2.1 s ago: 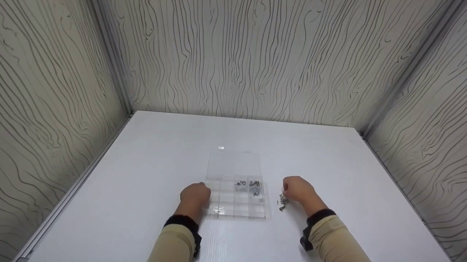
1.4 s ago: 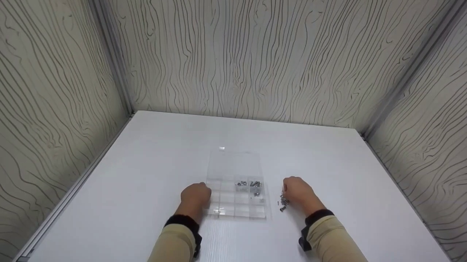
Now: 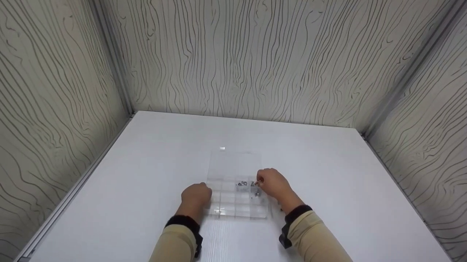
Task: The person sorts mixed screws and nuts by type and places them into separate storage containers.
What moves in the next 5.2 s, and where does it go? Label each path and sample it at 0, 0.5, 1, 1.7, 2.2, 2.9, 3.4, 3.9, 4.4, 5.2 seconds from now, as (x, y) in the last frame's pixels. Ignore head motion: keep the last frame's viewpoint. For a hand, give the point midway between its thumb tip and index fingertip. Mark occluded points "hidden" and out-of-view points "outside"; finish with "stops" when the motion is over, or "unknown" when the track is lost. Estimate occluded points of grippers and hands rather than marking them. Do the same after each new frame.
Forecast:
long metal screw: hidden hidden (292, 195) (291, 194) (284, 185) (259, 182) hidden hidden hidden hidden
right hand: (265, 189) (280, 188) (298, 195) (301, 200) (291, 193) (265, 189) (267, 189) (284, 192) (288, 202) (286, 197)

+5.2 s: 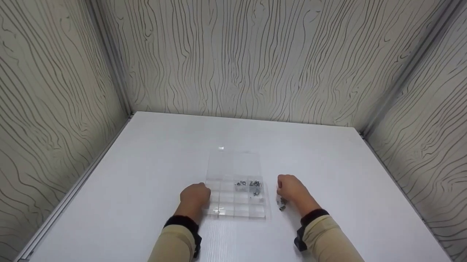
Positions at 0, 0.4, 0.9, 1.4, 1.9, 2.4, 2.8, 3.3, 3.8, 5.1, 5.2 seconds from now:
right hand: (285, 196) (275, 192) (265, 197) (273, 194) (289, 200) (289, 203) (285, 197) (270, 194) (264, 195) (292, 206) (291, 206)

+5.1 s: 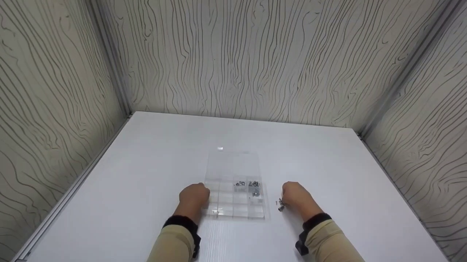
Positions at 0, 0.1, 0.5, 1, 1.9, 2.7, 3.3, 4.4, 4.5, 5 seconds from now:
right hand: (291, 206) (290, 206) (288, 203) (274, 188) (266, 186) (285, 202) (286, 202) (262, 198) (262, 198) (273, 195)

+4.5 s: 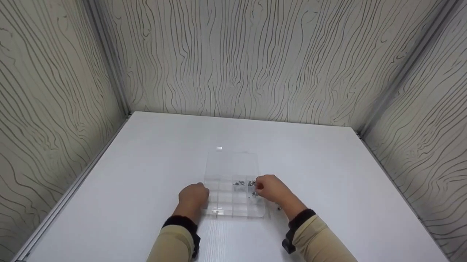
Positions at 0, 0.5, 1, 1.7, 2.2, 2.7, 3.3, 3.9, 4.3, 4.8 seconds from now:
right hand: (261, 198) (272, 194) (283, 205) (283, 205) (274, 196) (266, 194) (277, 198) (281, 206) stops

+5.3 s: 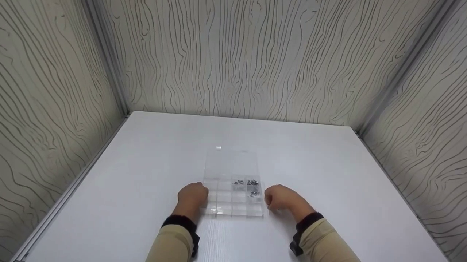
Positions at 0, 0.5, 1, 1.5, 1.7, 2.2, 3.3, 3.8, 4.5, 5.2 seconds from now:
long metal screw: hidden (278, 207) (278, 207) (278, 207) (278, 207) (278, 208) (260, 182) hidden hidden hidden
right hand: (276, 212) (274, 202) (264, 198) (274, 202) (280, 207) (286, 213) (264, 188) (268, 186) (285, 202) (284, 198)

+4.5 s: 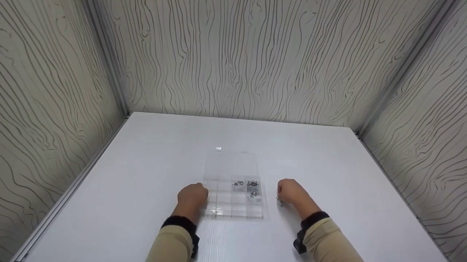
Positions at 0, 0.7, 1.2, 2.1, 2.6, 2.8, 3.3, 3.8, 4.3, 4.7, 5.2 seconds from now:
right hand: (285, 202) (284, 199) (268, 193) (270, 193) (279, 202) (277, 203) (275, 202) (265, 196) (270, 195) (287, 196) (290, 205)

